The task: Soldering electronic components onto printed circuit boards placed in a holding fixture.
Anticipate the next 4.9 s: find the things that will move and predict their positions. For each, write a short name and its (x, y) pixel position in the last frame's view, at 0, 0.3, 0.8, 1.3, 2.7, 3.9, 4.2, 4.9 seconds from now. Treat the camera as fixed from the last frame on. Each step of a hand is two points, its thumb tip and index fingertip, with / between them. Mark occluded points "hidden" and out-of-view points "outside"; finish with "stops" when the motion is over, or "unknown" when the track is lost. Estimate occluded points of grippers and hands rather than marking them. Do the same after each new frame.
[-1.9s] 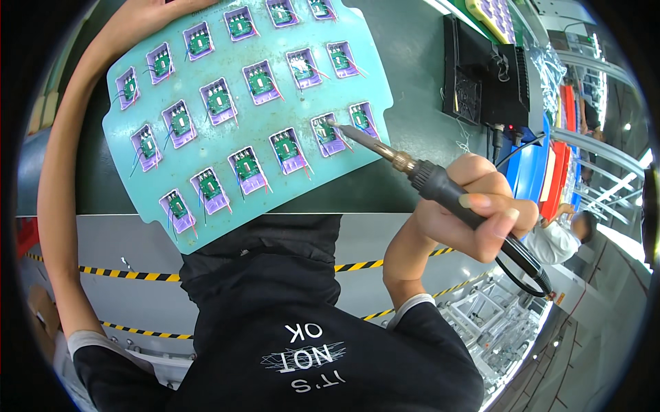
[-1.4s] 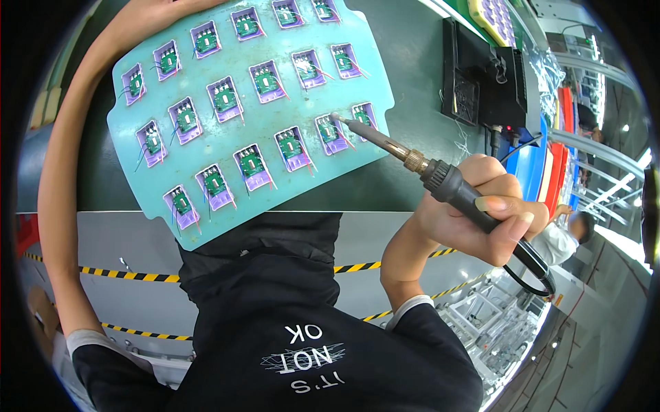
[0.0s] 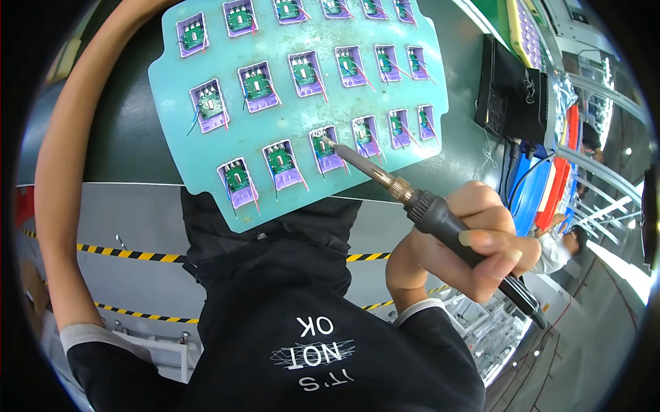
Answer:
black soldering iron: (429, 212) (426, 204) (422, 205) (428, 205) (419, 229) (505, 146) (522, 148) (455, 118)
right hand: (503, 261)/(490, 245) (496, 243)/(489, 239) (495, 247)/(486, 236) (505, 252)/(490, 237) (519, 283)/(491, 260) (563, 187)/(544, 180) (572, 181)/(549, 180) (550, 197)/(518, 150)

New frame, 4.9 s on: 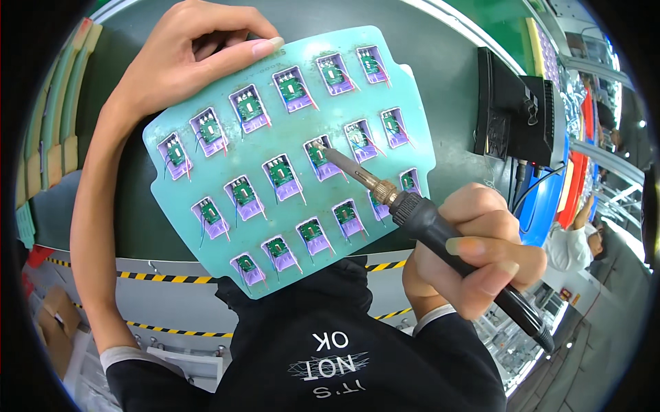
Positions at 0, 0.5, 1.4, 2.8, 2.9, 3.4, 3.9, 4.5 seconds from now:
black soldering iron: (418, 216) (412, 212) (417, 219) (418, 229) (419, 230) (411, 225) (408, 223) (472, 223)
right hand: (498, 301)/(487, 237) (477, 256)/(477, 245) (486, 292)/(484, 236) (474, 299)/(471, 246) (476, 301)/(472, 247) (461, 294)/(460, 242) (442, 262)/(447, 240) (529, 273)/(521, 257)

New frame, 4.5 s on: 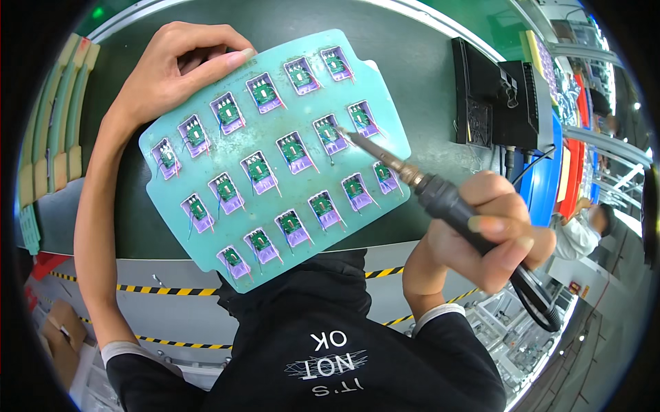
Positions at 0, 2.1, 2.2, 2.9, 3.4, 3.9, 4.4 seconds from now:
black soldering iron: (441, 200) (422, 183) (422, 183) (443, 189) (424, 185) (453, 192) (467, 173)
right hand: (509, 246)/(501, 232) (470, 233)/(465, 195) (467, 226)/(462, 193) (500, 247)/(493, 205) (458, 215)/(459, 196) (513, 239)/(504, 220) (532, 207)/(518, 203)

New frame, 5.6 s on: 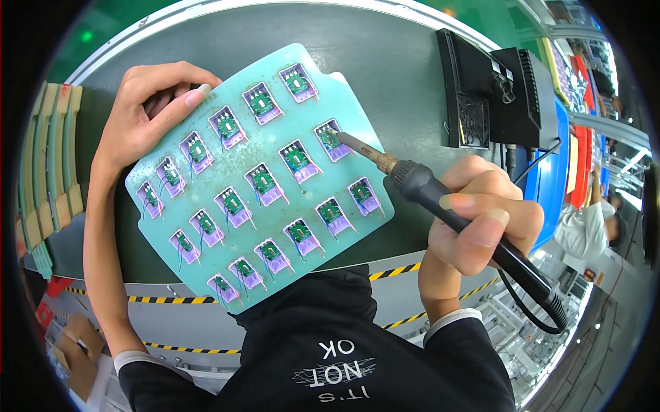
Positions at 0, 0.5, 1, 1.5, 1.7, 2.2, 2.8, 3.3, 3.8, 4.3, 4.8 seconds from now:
black soldering iron: (421, 185) (474, 181) (430, 175) (420, 176) (415, 176) (449, 173) (459, 167) (443, 115) (444, 110) (474, 104) (271, 171)
teal fixture cover plate: (253, 187) (253, 188) (254, 189) (255, 190) (253, 190) (249, 190) (255, 189) (252, 189) (249, 191) (226, 193) (216, 198)
right hand: (487, 220)/(477, 204) (520, 226)/(537, 203) (512, 207)/(478, 192) (496, 193)/(483, 188) (489, 219)/(478, 184) (523, 202)/(517, 184) (543, 192)/(525, 195) (548, 127)/(528, 127) (560, 116)/(534, 125) (589, 120)/(544, 124) (290, 212)/(370, 208)

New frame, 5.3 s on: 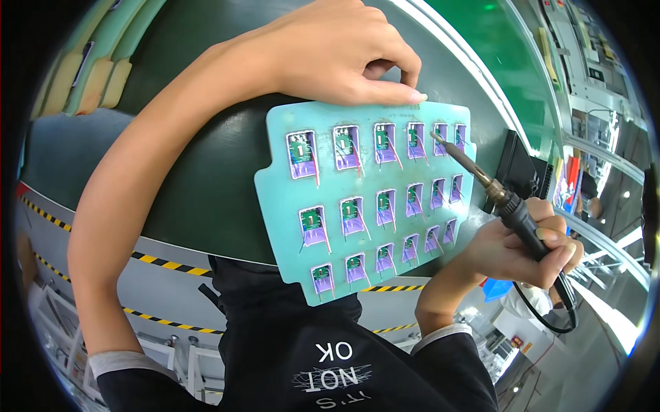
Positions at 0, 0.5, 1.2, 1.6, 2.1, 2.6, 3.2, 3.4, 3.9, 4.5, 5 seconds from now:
black soldering iron: (515, 213) (565, 217) (557, 200) (553, 197) (557, 200) (556, 200) (568, 243) (557, 217) (561, 287) (546, 255) (549, 248)
teal fixture cover plate: (387, 199) (382, 203) (390, 210) (389, 207) (392, 203) (387, 190) (380, 176) (366, 156) (426, 46) (489, 7) outside
yellow fixture tray with purple modules: hidden hidden hidden hidden hidden hidden hidden hidden (438, 131) (486, 36) (510, 40)
left hand: (411, 93)/(391, 83) (428, 21)/(374, 45) (253, 220)/(245, 164) (270, 205)/(260, 171) (251, 198)/(264, 171) (245, 174)/(262, 157) (266, 146)/(261, 134) (245, 137)/(251, 114) outside outside/(449, 8) outside
right hand: (564, 243)/(550, 243) (591, 251)/(576, 244) (583, 231)/(572, 221) (579, 225)/(567, 213) (580, 229)/(569, 211) (581, 230)/(574, 208) (591, 253)/(581, 242) (592, 239)/(579, 231) (566, 295)/(560, 292) (559, 252)/(548, 254) (564, 248)/(552, 247)

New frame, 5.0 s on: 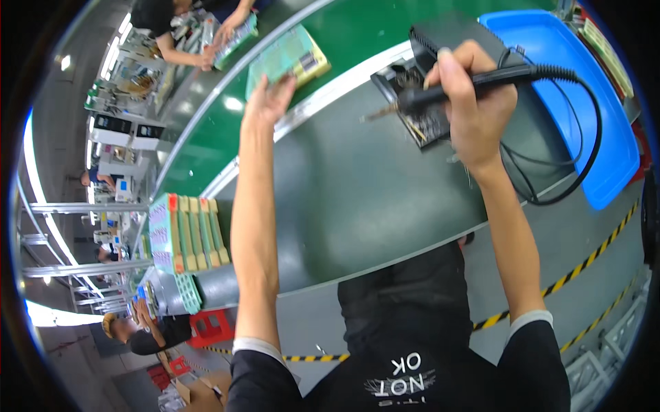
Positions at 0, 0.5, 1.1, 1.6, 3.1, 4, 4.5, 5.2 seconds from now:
black soldering iron: (425, 99) (432, 110) (480, 88) (457, 88) (441, 105) (438, 89) (401, 139) (359, 171)
teal fixture cover plate: (278, 60) (262, 59) (187, 331) (192, 282) (188, 292) (188, 292) (188, 292) hidden
teal fixture with circuit boards: (163, 233) (163, 233) (163, 233) (163, 233) (174, 260) (299, 228) (312, 226) (310, 224)
left hand: (261, 77)/(282, 78) (237, 99)/(246, 89) (187, 364)/(200, 367) (190, 307)/(196, 304) (173, 285)/(175, 273) (258, 199)/(270, 183) (248, 175)/(263, 167) (272, 197)/(276, 184)
right hand: (441, 60)/(445, 84) (451, 75)/(455, 100) (512, 60)/(504, 74) (479, 53)/(472, 71) (460, 69)/(460, 91) (475, 49)/(467, 79) (411, 100)/(411, 125) (327, 139)/(349, 158)

